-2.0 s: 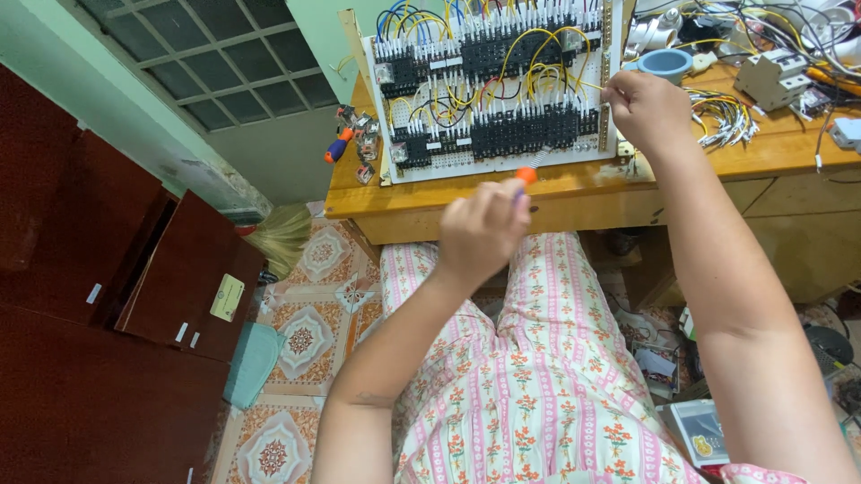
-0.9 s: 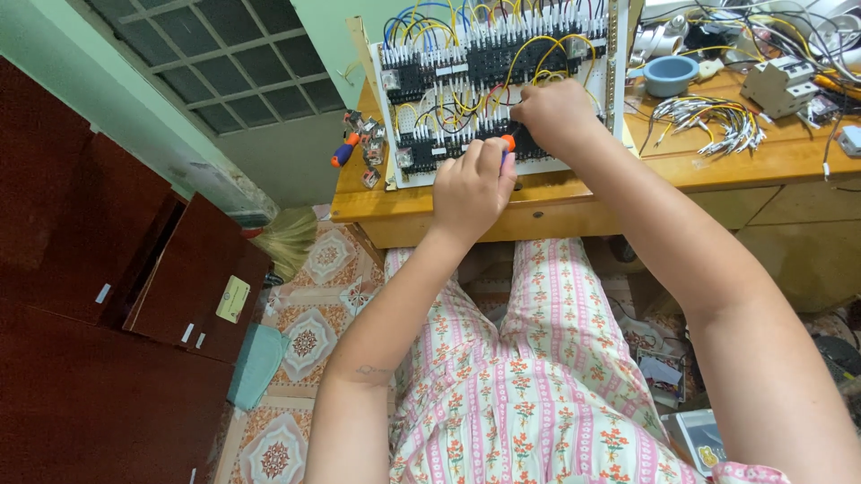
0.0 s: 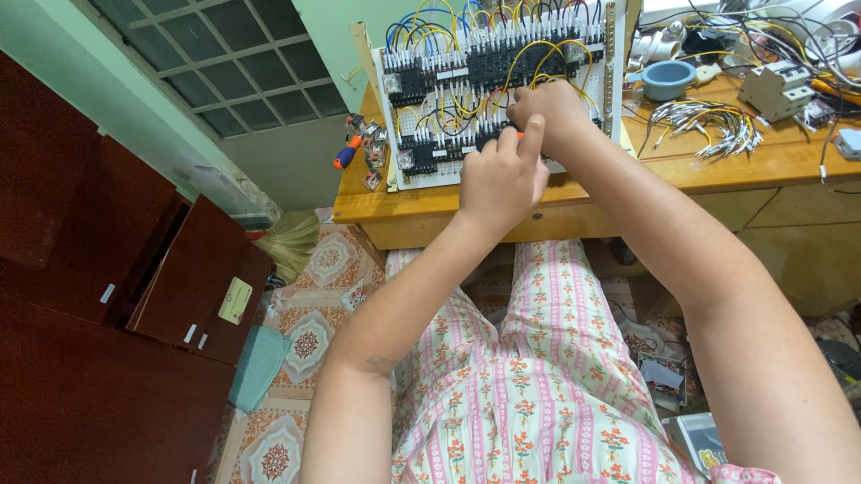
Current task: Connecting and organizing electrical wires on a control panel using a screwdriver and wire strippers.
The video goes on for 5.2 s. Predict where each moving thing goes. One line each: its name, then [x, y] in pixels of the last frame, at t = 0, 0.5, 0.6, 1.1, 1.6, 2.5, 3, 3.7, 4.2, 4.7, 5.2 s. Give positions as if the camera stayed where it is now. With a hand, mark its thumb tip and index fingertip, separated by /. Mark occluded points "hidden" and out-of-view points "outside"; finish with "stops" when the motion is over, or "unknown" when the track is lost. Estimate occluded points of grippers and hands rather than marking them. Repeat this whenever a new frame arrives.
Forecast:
orange and blue screwdriver: [519, 138] [527, 147] [529, 149] [537, 158] [491, 227] [439, 307] [441, 308] [440, 318] stops
yellow wire with white ends: hidden hidden hidden hidden [505, 101] [511, 228] [648, 134] [674, 81] [700, 99] hidden hidden
left hand: [534, 160]/[531, 112] [544, 143]/[519, 102] [538, 147]/[523, 106] [535, 150]/[519, 109] [530, 162]/[523, 133] [408, 312]/[417, 302] [414, 313]/[421, 301] [411, 319]/[419, 306] stops
right hand: [534, 123]/[527, 118] [528, 123]/[527, 119] [530, 121]/[527, 116] [533, 120]/[524, 111] [519, 137]/[506, 119] [507, 170]/[490, 173] [679, 144]/[648, 119] [699, 81]/[690, 51] [719, 104]/[703, 62] [737, 99]/[730, 79] [738, 97]/[735, 83]

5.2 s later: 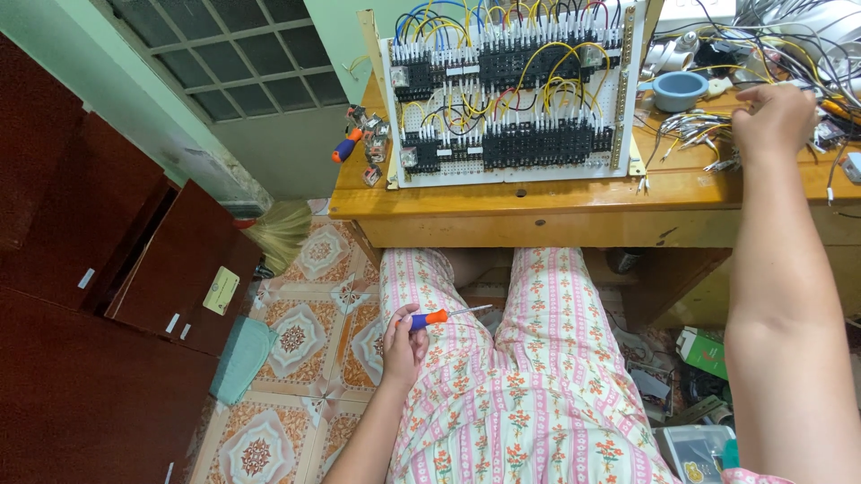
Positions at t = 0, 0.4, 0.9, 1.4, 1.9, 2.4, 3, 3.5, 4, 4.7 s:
orange and blue screwdriver: [437, 317] [439, 319] [433, 302] [369, 157] [371, 158] [384, 151] [382, 148] [376, 149] [380, 151] [398, 154]
left hand: [406, 317]/[416, 305] [409, 321]/[417, 307] [403, 303]/[414, 293] [356, 167]/[341, 154] [370, 171]/[353, 157] [390, 168]/[382, 141] [384, 153]/[371, 135] [382, 150]/[352, 124] [380, 160]/[362, 130] [400, 166]/[388, 144]
right hand: [746, 111]/[744, 96] [669, 71]/[671, 57] [504, 133]/[496, 126] [422, 132]/[413, 126] [416, 129]/[404, 128] [410, 136]/[405, 135] [414, 131]/[404, 133] [414, 131]/[402, 132] [417, 90]/[411, 89] [422, 125]/[419, 112]

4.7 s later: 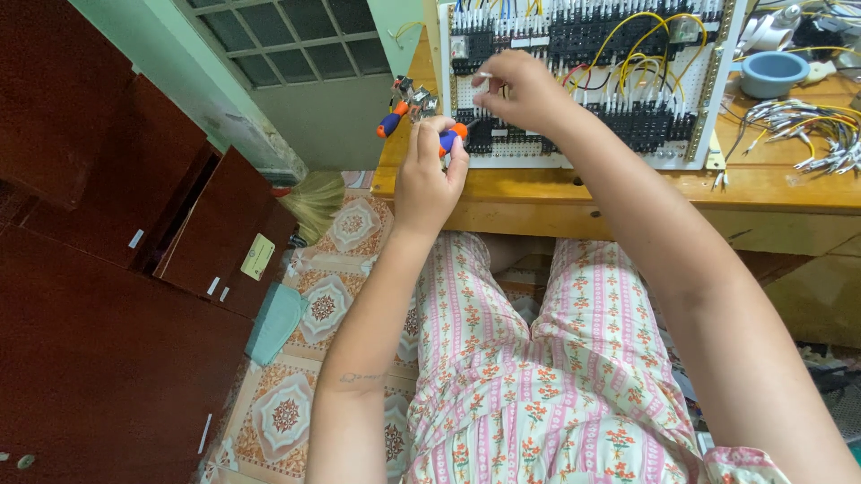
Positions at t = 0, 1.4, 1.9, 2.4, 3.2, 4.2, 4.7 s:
orange and blue screwdriver: [457, 132] [472, 133] [470, 129] [475, 129] [466, 128] [457, 140] [453, 133]
short yellow wire with white ends: [484, 86] [486, 91] [693, 8] hidden hidden hidden hidden
left hand: [457, 145]/[448, 120] [476, 134]/[455, 115] [473, 132]/[455, 108] [470, 133]/[455, 112] [464, 146]/[451, 126] [464, 135]/[455, 126] [451, 144]/[423, 98]
right hand: [480, 99]/[478, 85] [498, 75]/[480, 72] [661, 17]/outside [848, 91]/[822, 74] outside/[859, 15] [482, 109]/[468, 105] [481, 108]/[468, 106]

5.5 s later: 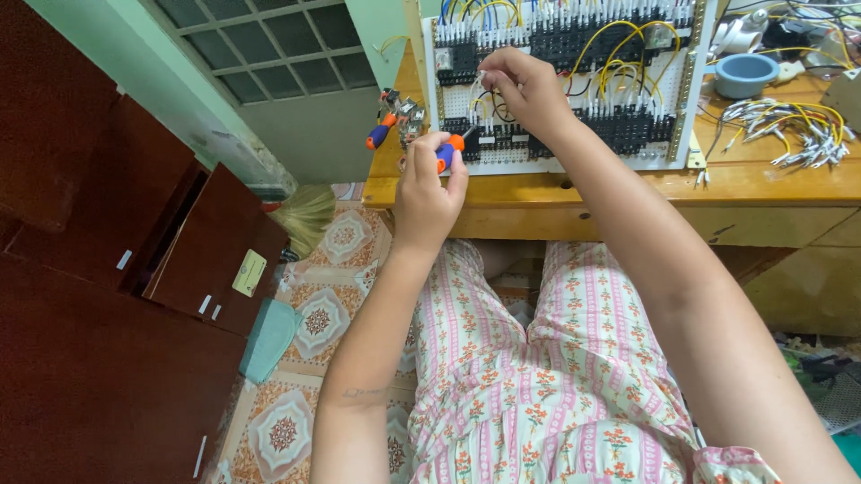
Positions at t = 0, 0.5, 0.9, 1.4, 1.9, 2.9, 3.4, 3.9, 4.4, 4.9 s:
orange and blue screwdriver: [455, 142] [457, 153] [483, 155] [525, 156] [519, 135] [527, 128] [531, 128] [535, 127] [539, 127] [486, 196]
black wire with white ends: [500, 81] [523, 92] [584, 96] [542, 101] stops
left hand: [458, 158]/[444, 135] [458, 168]/[444, 145] [481, 172]/[468, 149] [516, 165]/[495, 142] [517, 152]/[504, 129] [525, 152]/[531, 126] [538, 132]/[529, 112] [539, 137]/[540, 87] [547, 137]/[532, 77] [450, 188]/[458, 178]
right hand: [491, 76]/[483, 70] [524, 89]/[515, 81] [639, 98]/[643, 92] [542, 102]/[536, 94] [538, 98]/[538, 88] stops

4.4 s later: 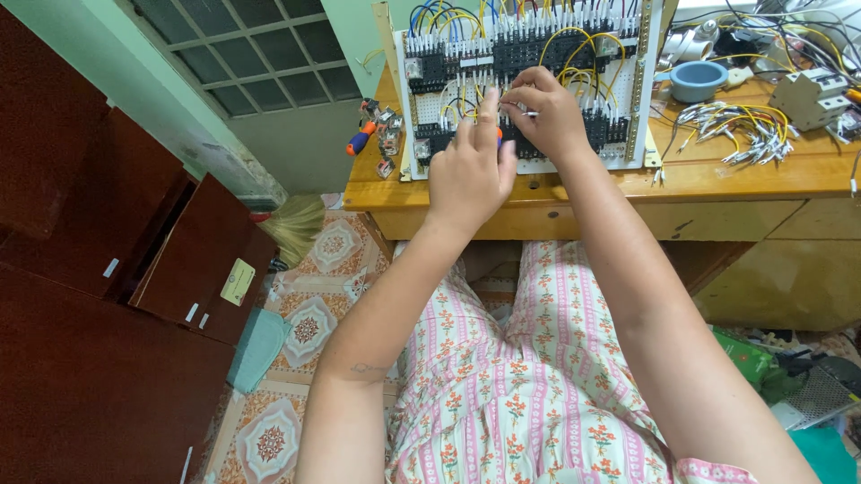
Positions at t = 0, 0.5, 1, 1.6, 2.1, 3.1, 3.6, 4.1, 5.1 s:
orange and blue screwdriver: [498, 134] [452, 200] [422, 291] [431, 292] [429, 275] [497, 365] [462, 345] [465, 331] [407, 326]
black wire with white ends: [511, 106] [509, 108] [513, 88] [770, 23] [694, 263] [567, 351] [530, 330] [523, 325] [769, 135]
left hand: [507, 144]/[487, 88] [417, 193]/[426, 185] [392, 293]/[409, 287] [400, 296]/[415, 289] [386, 271]/[399, 276] [531, 355]/[528, 347] [496, 334]/[478, 334] [482, 300]/[469, 298] [383, 283]/[391, 281]
right hand: [506, 106]/[504, 104] [507, 103]/[505, 101] [525, 81]/[516, 75] [766, 38]/[786, 28] [716, 260]/[677, 225] [561, 395]/[535, 355] [607, 333]/[568, 352] [554, 339]/[549, 332] [780, 118]/[782, 98]

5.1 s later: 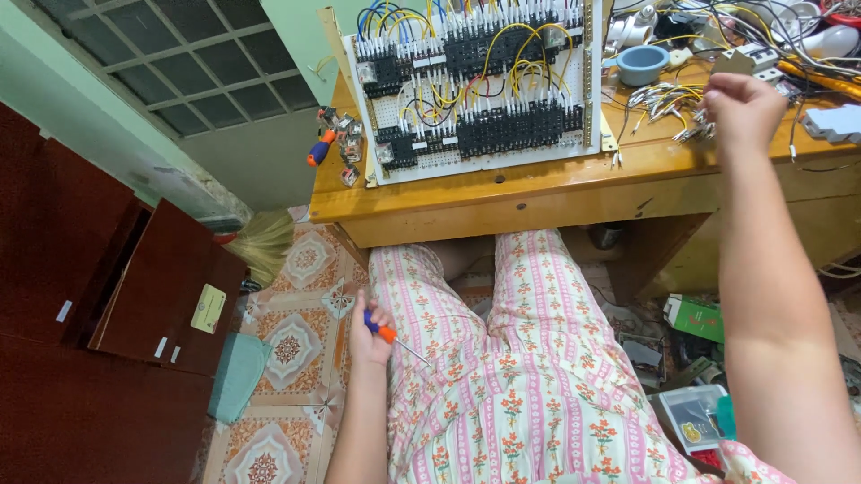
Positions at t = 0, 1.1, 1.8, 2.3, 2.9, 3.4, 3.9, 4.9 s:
orange and blue screwdriver: [386, 335] [398, 258] [445, 141] [450, 135] [461, 134] [469, 133] hidden hidden
dark jumper wire with white ends: hidden hidden [460, 102] [456, 102] [456, 101] [460, 105] [481, 69] [484, 98]
left hand: [356, 295]/[364, 292] [415, 265]/[407, 243] [453, 154]/[436, 142] [461, 152]/[450, 139] [485, 148]/[492, 134] [491, 143]/[479, 108] [472, 147]/[464, 117] [490, 149]/[494, 117]
right hand: [712, 96]/[712, 77] [584, 80]/[584, 81] [471, 116]/[464, 110] [472, 119]/[463, 110] [470, 124]/[468, 110] [472, 118]/[466, 115] [485, 42]/[479, 38] [489, 105]/[497, 104]

